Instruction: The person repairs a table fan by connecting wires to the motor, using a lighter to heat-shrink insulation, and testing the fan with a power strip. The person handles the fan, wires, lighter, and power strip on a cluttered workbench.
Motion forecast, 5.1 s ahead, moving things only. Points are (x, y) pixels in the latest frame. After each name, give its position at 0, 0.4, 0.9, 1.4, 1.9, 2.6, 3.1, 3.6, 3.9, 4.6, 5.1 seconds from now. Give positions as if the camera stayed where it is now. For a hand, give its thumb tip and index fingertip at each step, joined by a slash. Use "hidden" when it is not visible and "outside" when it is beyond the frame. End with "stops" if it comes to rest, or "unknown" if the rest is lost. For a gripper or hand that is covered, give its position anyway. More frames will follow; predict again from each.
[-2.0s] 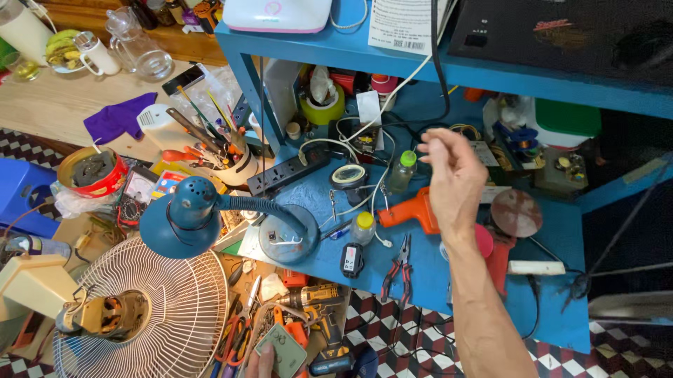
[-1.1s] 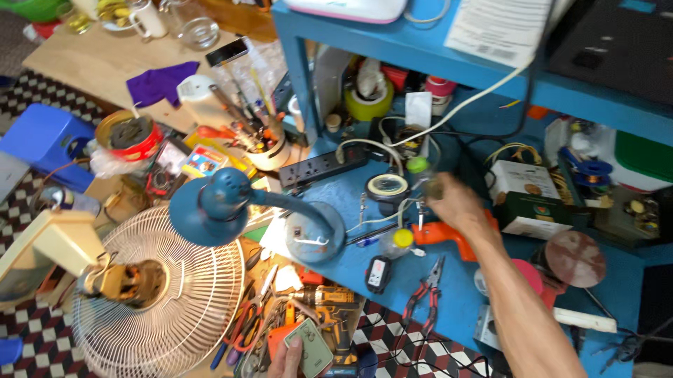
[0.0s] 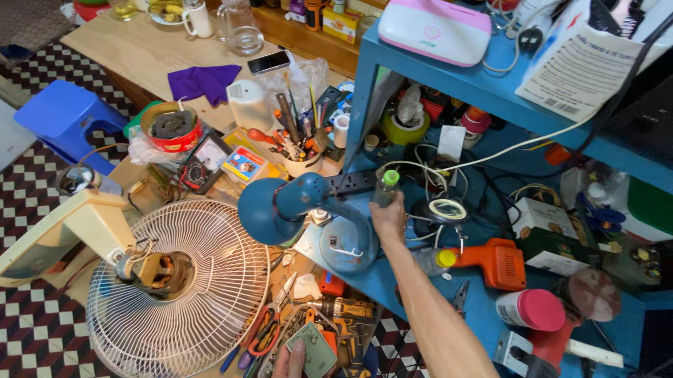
pale green rectangular cover plate: (312, 350) (339, 326) (324, 338) (317, 350) (310, 357) (244, 348) outside outside outside (124, 347) (132, 315)
red lighter: hidden hidden hidden hidden hidden hidden hidden hidden outside outside (140, 365)
left hand: (300, 330)/(307, 318) (326, 310)/(329, 303) (310, 322)/(310, 313) (297, 337)/(299, 323) (289, 344)/(287, 335) (228, 357)/(239, 342) outside outside outside (132, 333)/(150, 327) (122, 303)/(136, 294)
right hand: (368, 194)/(396, 178) (497, 215)/(491, 209) (423, 182)/(424, 177) (413, 189)/(414, 181) (423, 166)/(423, 171) (395, 168)/(398, 162) unknown

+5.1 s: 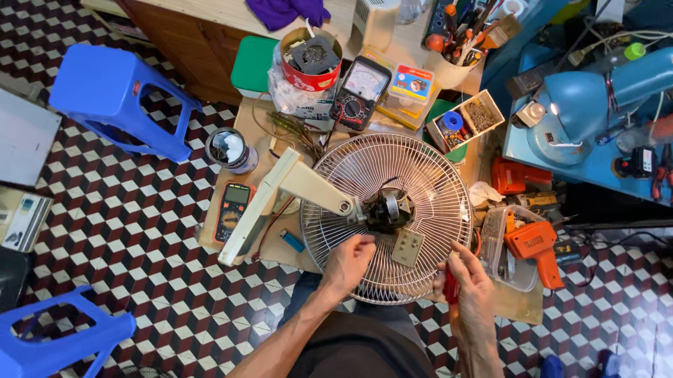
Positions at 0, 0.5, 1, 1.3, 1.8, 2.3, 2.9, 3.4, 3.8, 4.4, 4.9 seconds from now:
red lighter: (451, 281) (431, 199) (430, 218) (429, 219) (424, 214) (424, 215) (426, 217) (426, 216) (426, 213) stops
left hand: (376, 242)/(372, 232) (390, 193)/(387, 185) (385, 199)/(385, 197) (383, 202)/(384, 204) (386, 204)/(387, 204) (386, 206)/(389, 206) (384, 206)/(386, 207) (388, 205)/(389, 209) (393, 205)/(391, 207) (386, 206)/(389, 207) (386, 205)/(390, 207)
right hand: (457, 258)/(454, 248) (410, 191)/(413, 191) (413, 207)/(410, 208) (413, 207)/(409, 209) (405, 206)/(406, 201) (407, 206)/(408, 202) (409, 208)/(409, 208) (409, 206)/(409, 206) (408, 205)/(409, 204) (410, 208)/(409, 208) (427, 211)/(421, 202)

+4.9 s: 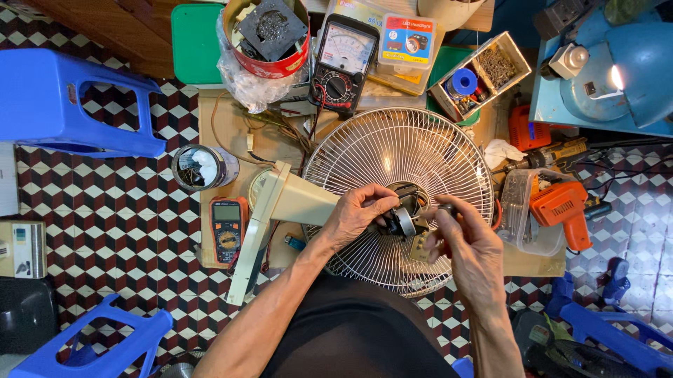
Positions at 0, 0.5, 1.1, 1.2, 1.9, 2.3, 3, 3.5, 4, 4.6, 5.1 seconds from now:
red lighter: (447, 214) hidden hidden hidden hidden (434, 255) (447, 190) (434, 191) (437, 195) stops
right hand: (445, 216)/(436, 202) (424, 197)/(422, 219) (425, 190)/(435, 198) (425, 190)/(434, 199) (430, 193)/(435, 204) (439, 239)/(427, 230) (431, 190)/(432, 188) (417, 193)/(417, 187) (421, 194)/(424, 187) stops

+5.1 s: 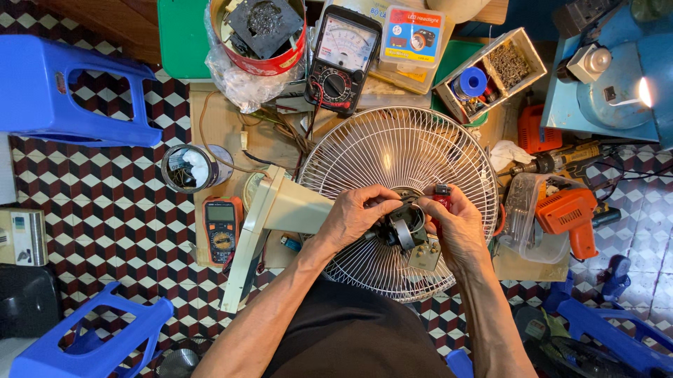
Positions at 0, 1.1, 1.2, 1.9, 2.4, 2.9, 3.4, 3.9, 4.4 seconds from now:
red lighter: (441, 202) (441, 204) (443, 206) (421, 188) (424, 191) (426, 192) (430, 194) (427, 192) hidden
fan motor wires: (408, 198) (407, 198) (406, 196) (403, 191) (399, 192) (398, 190) (398, 189) (396, 190) (392, 189)
left hand: (397, 207)/(400, 203) (392, 207)/(395, 203) (392, 207)/(393, 203) (391, 200)/(394, 194) (387, 202)/(383, 188) stops
right hand: (424, 200)/(427, 192) (427, 196)/(429, 191) (438, 189)/(435, 187) (414, 169)/(426, 194) (415, 173)/(418, 182) (416, 172)/(420, 181) (418, 172)/(423, 181) (415, 172)/(422, 182) (405, 175)/(413, 189)

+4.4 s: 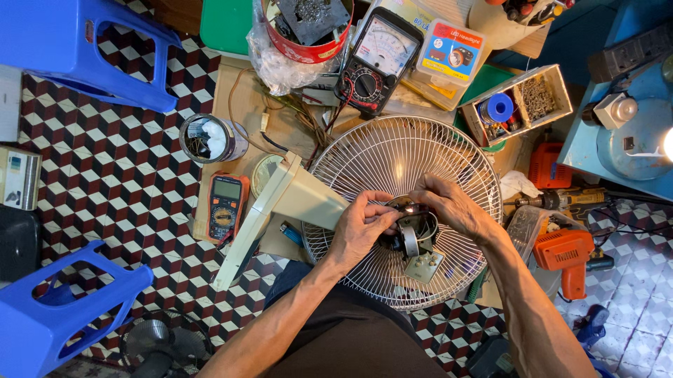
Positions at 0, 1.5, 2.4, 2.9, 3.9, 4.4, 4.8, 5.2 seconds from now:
red lighter: hidden (470, 235) (364, 240) (374, 226) (374, 224) (381, 225) (377, 217) (371, 215)
fan motor wires: (403, 203) (411, 216) (416, 219) (410, 223) (410, 220) (407, 229) (407, 228) (412, 225)
left hand: (392, 214)/(389, 199) (392, 225)/(398, 219) (368, 236)/(371, 227) (376, 203)/(380, 233) (386, 202)/(373, 228) (392, 214)/(379, 219) (388, 214)/(383, 213) (395, 215)/(386, 210)
right hand: (417, 191)/(422, 206) (476, 221)/(470, 219) (390, 247)/(357, 257) (390, 233)/(397, 236) (390, 229)/(391, 238) (388, 241)/(396, 240) (383, 249)/(398, 243) (369, 292)/(384, 284)

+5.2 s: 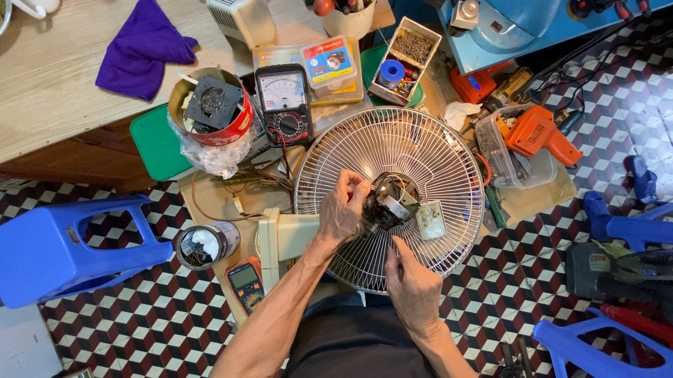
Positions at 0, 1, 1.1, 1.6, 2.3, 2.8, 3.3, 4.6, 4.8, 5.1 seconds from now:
red lighter: (349, 195) (350, 187) (352, 183) (326, 193) (426, 209) (411, 166) (409, 169) (414, 171) stops
left hand: (365, 181)/(359, 185) (364, 176)/(355, 177) (367, 173)/(357, 173) (327, 176)/(334, 187) (367, 192)/(367, 185) (372, 189)/(373, 184) (377, 185)/(375, 182) (380, 189)/(377, 187) stops
right hand: (390, 253)/(395, 237) (402, 258)/(409, 240) (403, 259)/(410, 240) (402, 260)/(409, 242) (428, 211)/(419, 197) (395, 173)/(391, 175) (394, 174)/(392, 177) (398, 177)/(397, 178) stops

